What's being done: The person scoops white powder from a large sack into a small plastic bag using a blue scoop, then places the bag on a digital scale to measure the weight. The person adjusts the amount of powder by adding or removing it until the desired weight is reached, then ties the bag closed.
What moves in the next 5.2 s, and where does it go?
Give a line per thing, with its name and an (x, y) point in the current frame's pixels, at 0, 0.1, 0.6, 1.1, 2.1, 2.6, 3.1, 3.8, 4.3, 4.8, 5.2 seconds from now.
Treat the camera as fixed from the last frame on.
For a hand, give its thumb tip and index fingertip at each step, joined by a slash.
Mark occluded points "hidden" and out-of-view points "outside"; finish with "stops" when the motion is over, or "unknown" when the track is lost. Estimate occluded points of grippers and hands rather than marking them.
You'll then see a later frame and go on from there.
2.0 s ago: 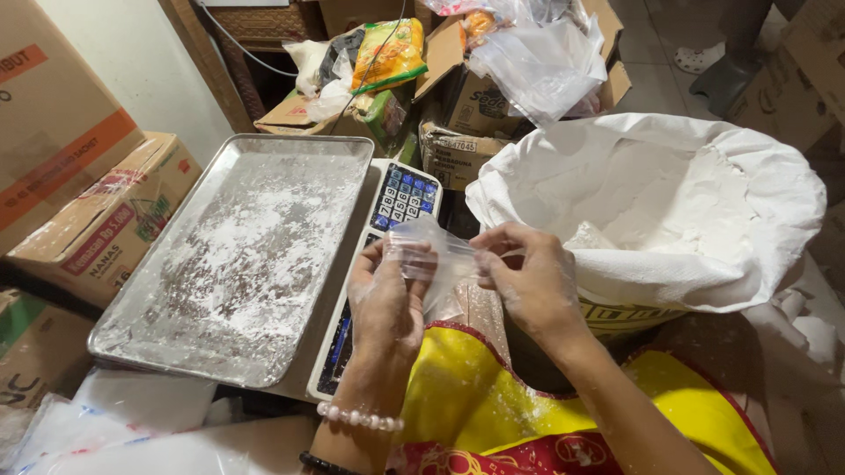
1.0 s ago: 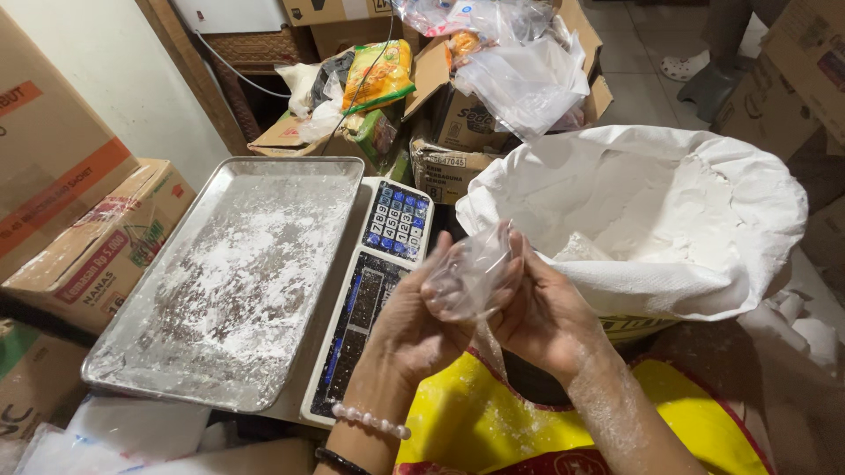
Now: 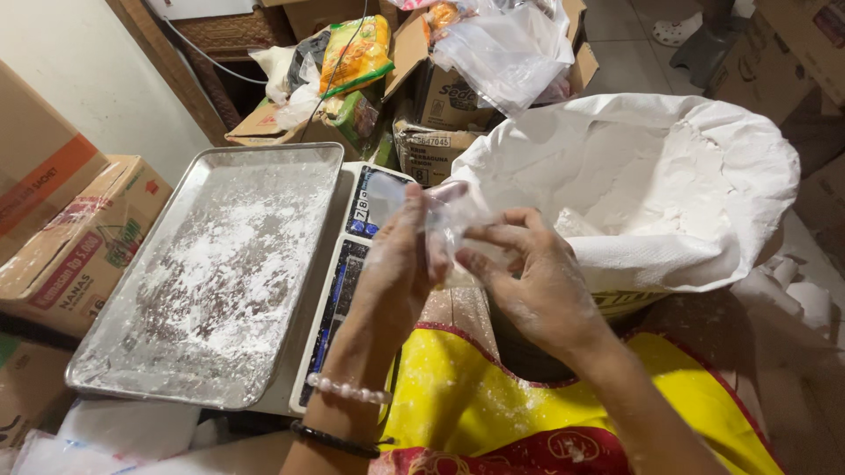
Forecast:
small clear plastic bag: (446, 227) (464, 239) (487, 247) (493, 218) (606, 179) (563, 182) (543, 179) (543, 176) (549, 178) stops
powder-coated translucent scoop: (572, 224) (572, 224) hidden hidden hidden (603, 235) (579, 236) (585, 217) (600, 207) (590, 219) (580, 232)
left hand: (414, 186)/(461, 193) (438, 198)/(478, 207) (466, 261)/(491, 205) (449, 209)/(482, 179) (575, 178)/(581, 145) (532, 183)/(540, 154) (513, 185)/(519, 153) (516, 186)/(520, 158) (518, 187)/(524, 158) (522, 189)/(530, 159) (523, 192)/(530, 161)
right hand: (471, 254)/(463, 244) (491, 243)/(490, 224) (509, 245)/(513, 229) (505, 250)/(497, 201) (592, 282)/(594, 285) (608, 218)/(596, 205) (556, 248)/(564, 201) (580, 236)/(579, 199) (599, 185)/(586, 183) (593, 246)/(594, 188) (578, 247)/(576, 216)

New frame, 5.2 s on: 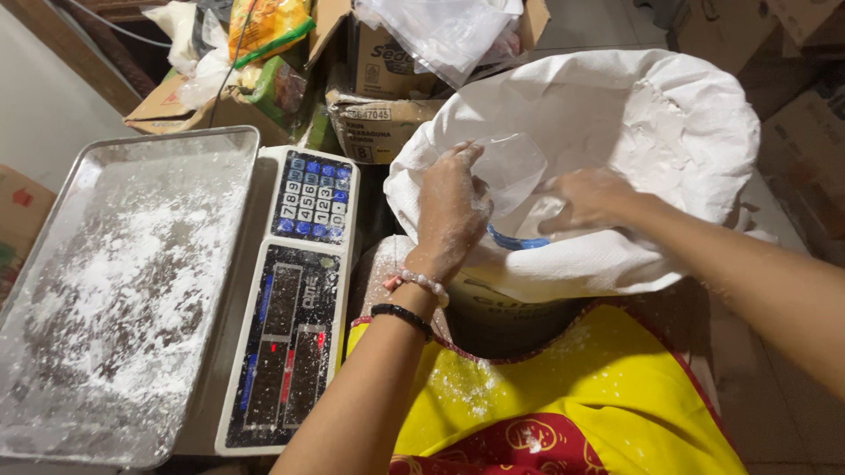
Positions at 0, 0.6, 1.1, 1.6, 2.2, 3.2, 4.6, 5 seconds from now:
small clear plastic bag: (507, 174) (495, 145) (506, 146) (531, 166) (537, 174) (542, 174) (520, 179) (517, 169)
powder-coated translucent scoop: (544, 215) (589, 181) (658, 131) (643, 139) (598, 126) (583, 108) (574, 193) (569, 214)
left hand: (474, 185)/(481, 147) (461, 159)/(462, 117) (472, 158)/(481, 137) (499, 173)/(516, 134) (531, 173)/(528, 134) (531, 168)/(527, 138) (513, 191)/(495, 159) (507, 183)/(490, 143)
right hand: (541, 235)/(540, 196) (599, 139)/(602, 137) (705, 77)/(684, 75) (686, 68)/(674, 76) (586, 71)/(611, 53) (550, 66)/(590, 24) (576, 241)/(556, 202) (552, 213)/(558, 201)

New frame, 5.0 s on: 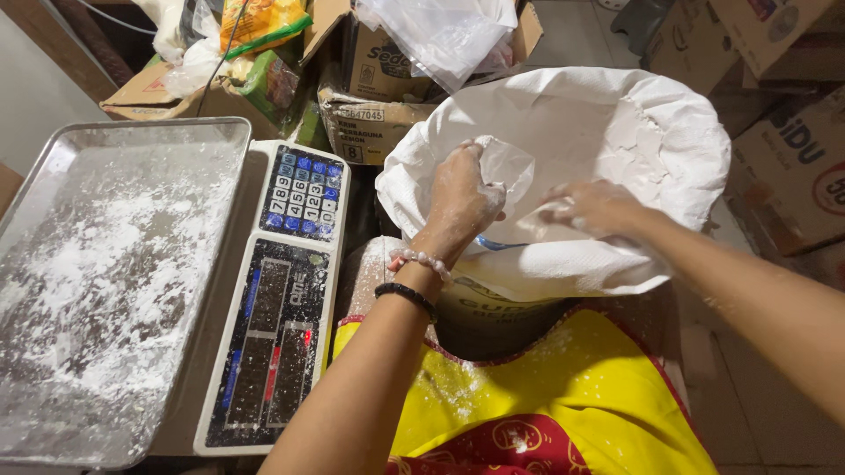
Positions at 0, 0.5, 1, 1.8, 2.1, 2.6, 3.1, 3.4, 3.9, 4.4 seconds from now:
small clear plastic bag: (506, 174) (500, 170) (495, 169) (491, 173) (490, 171) (491, 164) (495, 169) (496, 173) (512, 167) (499, 186)
powder-coated translucent scoop: (552, 220) (609, 175) (583, 142) (533, 120) (534, 121) (561, 119) (576, 193) (575, 202) (575, 218) (575, 218)
left hand: (496, 187)/(480, 148) (492, 178)/(477, 139) (492, 179)/(486, 154) (486, 183)/(481, 149) (486, 185)/(478, 162) (487, 185)/(480, 164) (482, 184)/(485, 166) (489, 188)/(475, 140) (497, 149)/(460, 111) (497, 156)/(468, 181)
right hand: (537, 219)/(541, 208) (632, 134)/(623, 134) (589, 87)/(590, 92) (510, 91)/(534, 55) (512, 90)/(535, 51) (519, 91)/(549, 46) (532, 168)/(556, 133) (519, 169)/(515, 189) (542, 122)/(538, 135) (535, 149)/(532, 161)

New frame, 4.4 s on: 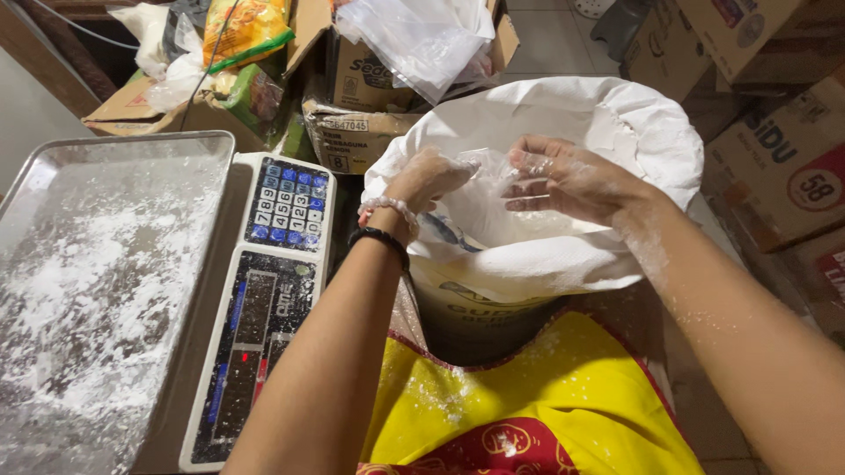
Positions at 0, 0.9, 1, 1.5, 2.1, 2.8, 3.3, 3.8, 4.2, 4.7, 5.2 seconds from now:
small clear plastic bag: (483, 191) (498, 205) (494, 203) (491, 164) (490, 168) (486, 172) (497, 174) (494, 174) (498, 170) (502, 170) (501, 180)
powder-coated translucent scoop: (539, 224) (539, 224) (539, 224) (539, 224) (539, 224) (539, 199) (551, 199) (544, 190) (541, 217) (582, 195) (620, 138)
left hand: (480, 163)/(454, 188) (489, 160)/(486, 145) (487, 158)/(482, 143) (471, 112)/(489, 109) (460, 148)/(462, 120) (450, 156)/(453, 129) (463, 162)/(464, 131) (464, 162)/(464, 132) (472, 161)/(467, 130) stops
right hand: (515, 155)/(514, 167) (506, 161)/(511, 164) (507, 177)/(507, 173) (539, 108)/(537, 91) (534, 135)/(509, 106) (538, 220)/(509, 191) (542, 228)/(519, 194) (535, 233)/(533, 179) (525, 245)/(530, 194) (582, 150)/(577, 148) (650, 83)/(635, 96)

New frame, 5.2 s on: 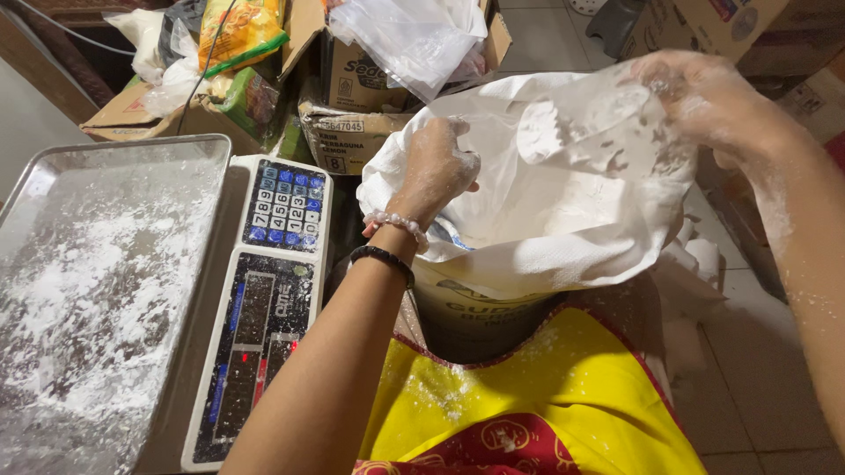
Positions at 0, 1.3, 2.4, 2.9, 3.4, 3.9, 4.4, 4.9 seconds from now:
powder-coated translucent scoop: (601, 135) (531, 99) (555, 184) (541, 215) (538, 221) (564, 206) (592, 146) (578, 102)
left hand: (465, 160)/(462, 127) (483, 163)/(470, 130) (474, 164)/(466, 132) (476, 160)/(466, 127) (471, 161)/(464, 127) (472, 161)/(465, 131) (472, 157)/(464, 130) (479, 160)/(471, 132)
right hand: (635, 77)/(621, 91) (511, 54)/(548, 15) (525, 215)/(542, 167) (519, 245)/(520, 200) (504, 219)/(515, 210) (559, 179)/(554, 169) (629, 106)/(613, 116) (613, 61)/(606, 49)

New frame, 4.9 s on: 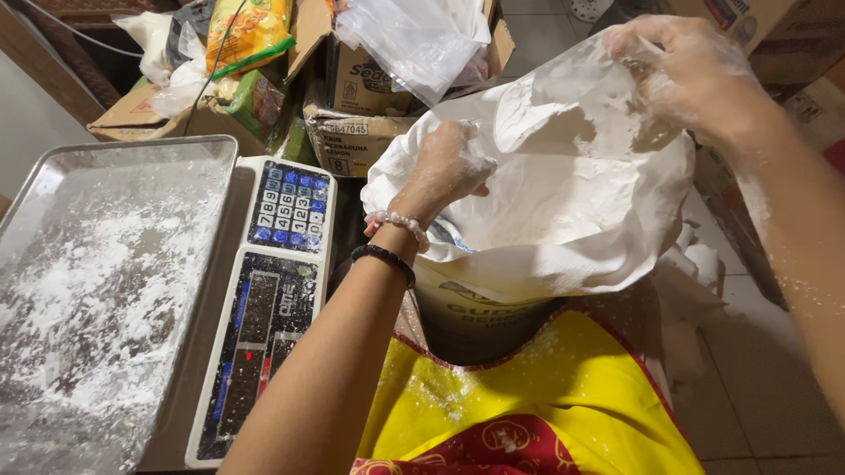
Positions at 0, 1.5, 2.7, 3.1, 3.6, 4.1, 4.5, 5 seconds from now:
small clear plastic bag: (496, 191) (463, 158) (290, 132) (24, 160) outside outside outside outside
powder-coated translucent scoop: (581, 106) (526, 229) (526, 229) (526, 229) hidden hidden hidden hidden
left hand: (483, 163)/(475, 136) (451, 93)/(454, 95) outside outside outside outside outside outside
right hand: (615, 66)/(608, 54) (508, 102)/(512, 107) outside outside outside outside outside outside

